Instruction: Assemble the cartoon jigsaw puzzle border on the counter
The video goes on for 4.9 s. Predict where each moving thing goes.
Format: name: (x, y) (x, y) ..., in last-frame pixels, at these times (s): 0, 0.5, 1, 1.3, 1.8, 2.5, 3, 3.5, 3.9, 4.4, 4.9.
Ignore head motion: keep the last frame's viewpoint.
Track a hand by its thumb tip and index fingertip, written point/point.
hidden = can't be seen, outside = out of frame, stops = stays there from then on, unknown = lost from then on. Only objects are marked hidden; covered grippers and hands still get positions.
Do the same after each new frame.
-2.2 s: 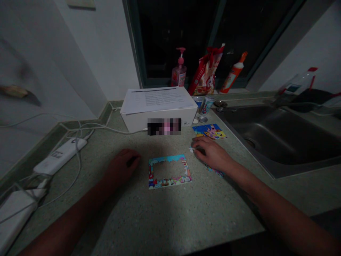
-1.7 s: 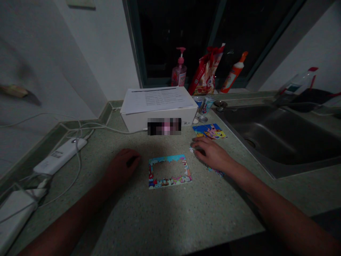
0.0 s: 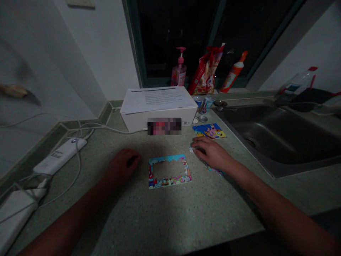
small white jigsaw piece: (191, 150) (191, 149) (191, 149) (192, 150) (192, 151) (192, 150) (192, 153) (191, 153) (184, 164) (185, 172) (184, 173)
right hand: (195, 150)/(191, 148) (191, 151)/(193, 148) (196, 150)/(188, 151) (196, 149)/(189, 149) (195, 150)/(189, 150) (193, 153)/(191, 150) (195, 152)/(195, 153) (194, 154)/(194, 154) (185, 164)/(186, 163) (187, 171)/(185, 171) (186, 171)/(185, 172)

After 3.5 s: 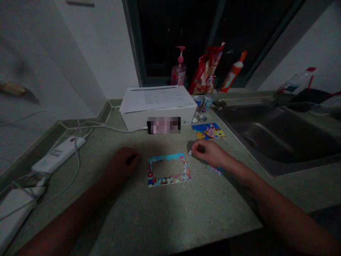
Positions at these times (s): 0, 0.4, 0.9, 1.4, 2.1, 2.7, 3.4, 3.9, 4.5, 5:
small white jigsaw piece: (190, 152) (183, 163) (184, 171) stops
right hand: (194, 153)/(193, 153) (184, 162)/(185, 162) (186, 170)/(184, 169) (185, 169)/(184, 170) (184, 169)/(183, 170) (184, 169)/(183, 170) (187, 171)/(184, 173) (186, 172)/(183, 174) (188, 160)/(187, 160) (190, 183)/(180, 154)

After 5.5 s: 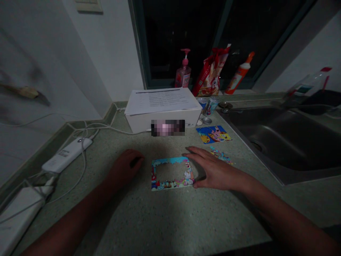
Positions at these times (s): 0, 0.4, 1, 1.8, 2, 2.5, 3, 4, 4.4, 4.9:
left hand: (141, 159)/(143, 160) (141, 159)/(143, 160) (141, 159)/(143, 160) (145, 166)/(149, 168) (145, 165)/(148, 167) (142, 161)/(145, 162) stops
right hand: (194, 188)/(184, 156) (194, 187)/(183, 156) (192, 184)/(183, 156) (197, 167)/(183, 156) (200, 159)/(190, 149) (216, 153)/(214, 156) (213, 159)/(211, 161) (207, 160)/(209, 162) (209, 162)/(207, 161) (211, 160)/(206, 160)

